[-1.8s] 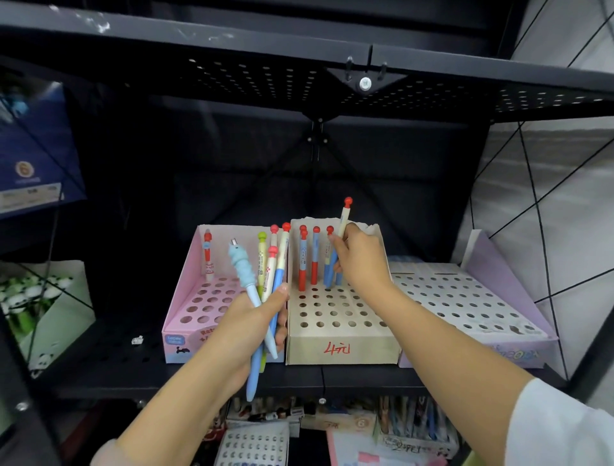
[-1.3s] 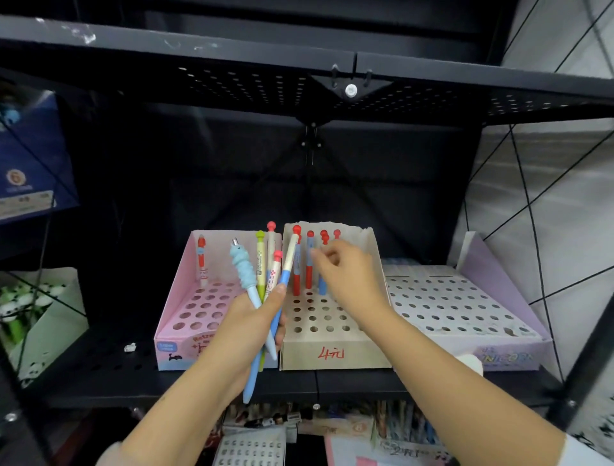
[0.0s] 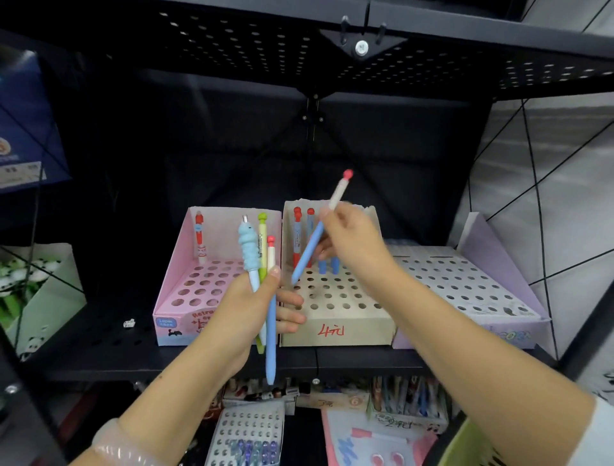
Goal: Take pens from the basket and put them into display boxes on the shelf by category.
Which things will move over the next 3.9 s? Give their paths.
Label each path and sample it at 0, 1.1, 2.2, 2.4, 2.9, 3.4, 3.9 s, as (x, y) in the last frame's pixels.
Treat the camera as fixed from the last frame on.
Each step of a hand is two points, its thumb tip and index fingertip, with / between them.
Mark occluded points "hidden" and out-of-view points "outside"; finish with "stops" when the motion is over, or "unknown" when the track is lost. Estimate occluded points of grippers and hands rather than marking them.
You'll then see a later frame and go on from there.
white and blue pen with pink top: (320, 228) (325, 247) stops
white and blue pen with pink top: (272, 309) (276, 313) (339, 249) stops
lime green pen: (262, 279) (263, 286) (269, 289) (280, 290) (362, 222) (345, 241) (345, 241)
blue unicorn pen: (254, 277) (254, 287) (253, 293) (264, 291) (263, 282) (273, 278) (275, 232)
left hand: (278, 263)/(289, 278) (280, 276)/(288, 280) (274, 284)/(289, 287) (284, 284)/(296, 295) (284, 275)/(284, 286) (275, 274)/(286, 271) (244, 266)/(249, 247)
right hand: (322, 206)/(317, 224) (274, 268)/(273, 282) (338, 225)/(346, 227) (278, 250)/(283, 273) (365, 199)/(370, 208) (359, 223)/(360, 226) (283, 192)/(286, 196)

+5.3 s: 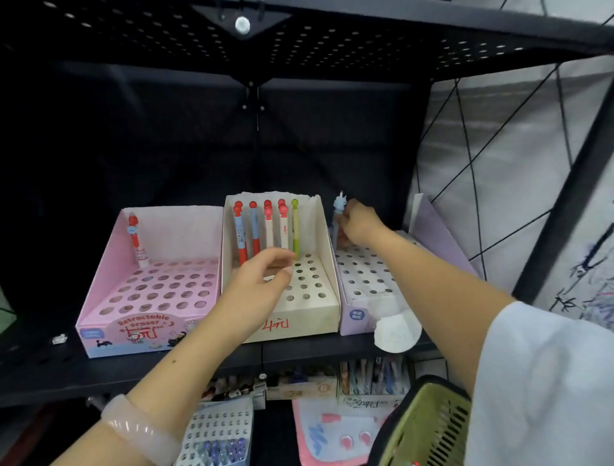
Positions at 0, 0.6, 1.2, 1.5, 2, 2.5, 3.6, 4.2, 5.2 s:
pink unicorn pen: hidden hidden hidden hidden hidden hidden (490, 446) (368, 343) (370, 208)
lime green pen: hidden hidden hidden hidden hidden hidden outside (340, 392) (303, 278)
purple unicorn pen: hidden hidden hidden hidden hidden hidden (462, 425) (340, 321) (280, 232)
purple unicorn pen: hidden hidden hidden hidden hidden hidden outside (326, 363) (279, 263)
left hand: (290, 264)/(302, 252) (284, 267)/(300, 257) (403, 436)/(420, 436) outside outside outside outside (365, 366)/(372, 381) (307, 251)/(311, 254)
right hand: (336, 212)/(343, 213) (333, 225)/(343, 230) outside outside outside outside (459, 358)/(453, 393) (372, 292)/(360, 310) (371, 185)/(375, 190)

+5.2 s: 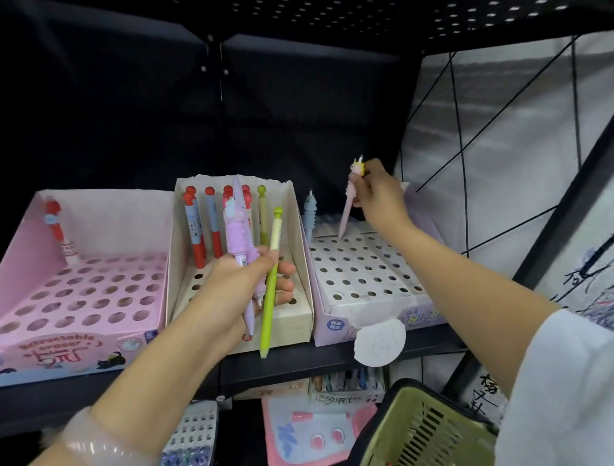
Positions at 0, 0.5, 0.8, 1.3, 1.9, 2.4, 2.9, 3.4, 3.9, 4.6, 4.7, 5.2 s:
pink unicorn pen: (350, 198) (352, 208) (347, 218) stops
lime green pen: (271, 282) (272, 285) (271, 284) (309, 186) (280, 209) (276, 212) stops
purple unicorn pen: (244, 226) (248, 230) (246, 229) (222, 230) (220, 246) (197, 253) (306, 183) (396, 196) (387, 216) stops
purple unicorn pen: (242, 264) (244, 267) (242, 267) (223, 267) (194, 275) (169, 277) (221, 276) (288, 249) (300, 246) (408, 188) (408, 196) (398, 213)
left hand: (276, 250)/(281, 253) (278, 254)/(281, 256) (277, 253)/(282, 255) (253, 245)/(258, 255) (216, 243)/(226, 252) (186, 238)/(209, 239) (249, 249)/(254, 260) (293, 227)/(305, 231) (299, 239)/(310, 236) (329, 233)/(339, 213) (329, 237)/(339, 217) (328, 242)/(342, 225)
right hand: (353, 171)/(356, 177) (351, 187)/(357, 192) (344, 198)/(353, 192) (321, 149)/(318, 166) (274, 186)/(287, 197) (221, 262)/(196, 243) (323, 153)/(321, 156) (405, 169)/(404, 176) (386, 193)/(392, 187) (414, 169)/(421, 168) (414, 176)/(420, 178) (400, 216)/(399, 216)

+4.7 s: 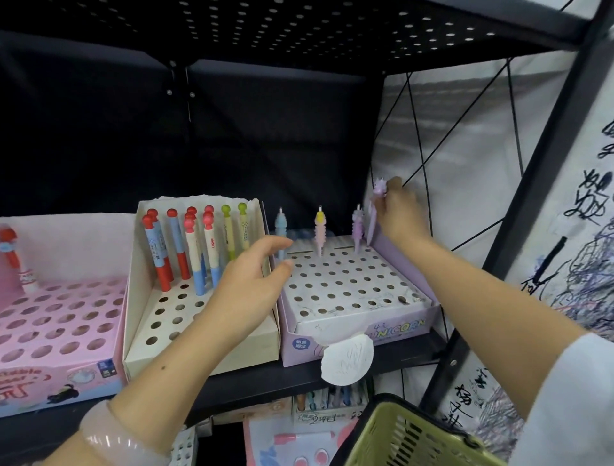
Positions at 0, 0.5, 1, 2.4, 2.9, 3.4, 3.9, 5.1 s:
purple unicorn pen: (376, 209) (370, 226) stops
blue and red pen: hidden hidden hidden hidden outside outside (401, 432) (162, 236)
blue unicorn pen: hidden hidden hidden hidden outside outside outside (45, 351)
blue unicorn pen: hidden hidden hidden hidden outside outside (356, 428) outside
pink unicorn pen: hidden hidden hidden hidden outside outside outside (9, 374)
left hand: (290, 255)/(299, 234) (290, 260)/(301, 243) (324, 310)/(339, 296) outside outside outside outside (67, 343)/(70, 345)
right hand: (381, 190)/(387, 192) (372, 229)/(371, 229) (378, 281)/(364, 282) outside outside outside/(414, 463) (406, 389)/(407, 414) (149, 200)/(161, 206)

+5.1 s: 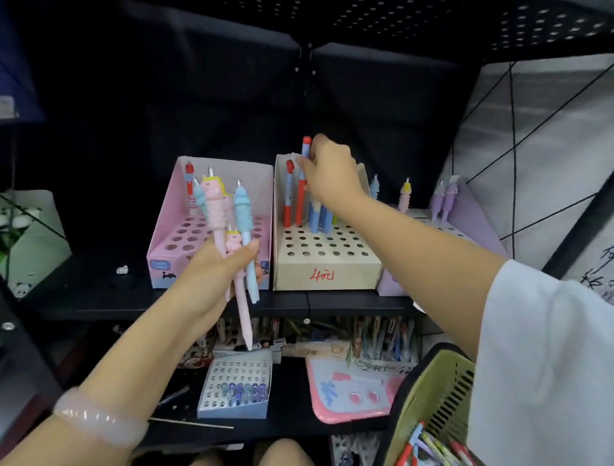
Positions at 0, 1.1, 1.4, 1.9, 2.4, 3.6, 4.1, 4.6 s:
blue unicorn pen: (247, 240) (310, 235) (408, 163) (397, 184) (394, 193) (413, 185) stops
pink unicorn pen: hidden hidden (352, 220) (350, 214) (360, 224) (389, 225) (441, 176) (422, 193)
blue unicorn pen: (205, 216) (272, 197) (327, 191) (337, 194) (347, 196) (378, 201) (384, 209) (388, 206)
pink unicorn pen: (224, 252) (283, 247) (332, 234) (328, 227) (333, 235) (364, 235) (363, 226) (363, 229)
pink unicorn pen: (233, 264) (291, 255) (340, 241) (334, 234) (340, 241) (370, 242) (366, 234) (366, 235)
left hand: (256, 239)/(257, 241) (309, 230)/(318, 237) (356, 216)/(358, 226) (349, 213)/(353, 217) (355, 225)/(361, 229) (390, 223)/(385, 219) (383, 209)/(385, 213) (384, 213)/(386, 216)
right hand: (300, 151)/(310, 156) (298, 203)/(301, 216) (420, 142)/(416, 148) (397, 170)/(405, 175) (392, 184)/(396, 188) (387, 198)/(387, 200) (449, 158)/(451, 159) (424, 179)/(427, 181)

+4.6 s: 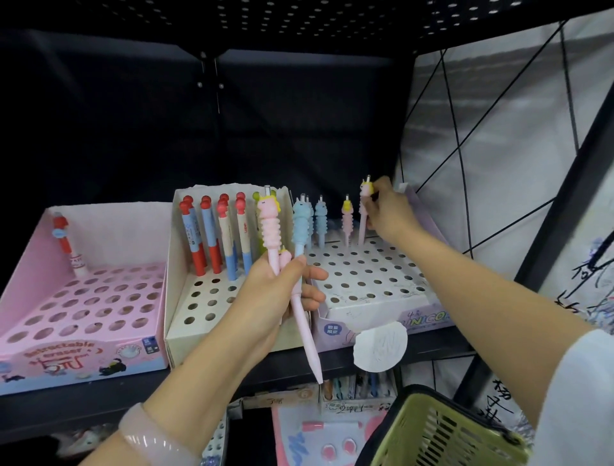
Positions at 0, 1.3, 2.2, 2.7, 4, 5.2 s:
blue unicorn pen: (300, 245) (338, 207) (336, 217) (331, 223) stops
pink unicorn pen: (280, 274) (238, 278) (222, 270) (234, 260) (374, 212) hidden
pink unicorn pen: (285, 281) (250, 292) (235, 284) (252, 275) (275, 256) (367, 212)
left hand: (303, 251)/(309, 253) (254, 247)/(266, 259) (232, 241)/(253, 240) (240, 232)/(264, 232) (275, 255)/(292, 257) (290, 269)/(296, 245)
right hand: (365, 194)/(370, 194) (340, 186)/(351, 191) (345, 215)/(350, 218) (269, 245)/(268, 259) (381, 210)/(386, 206) (367, 188)/(372, 195)

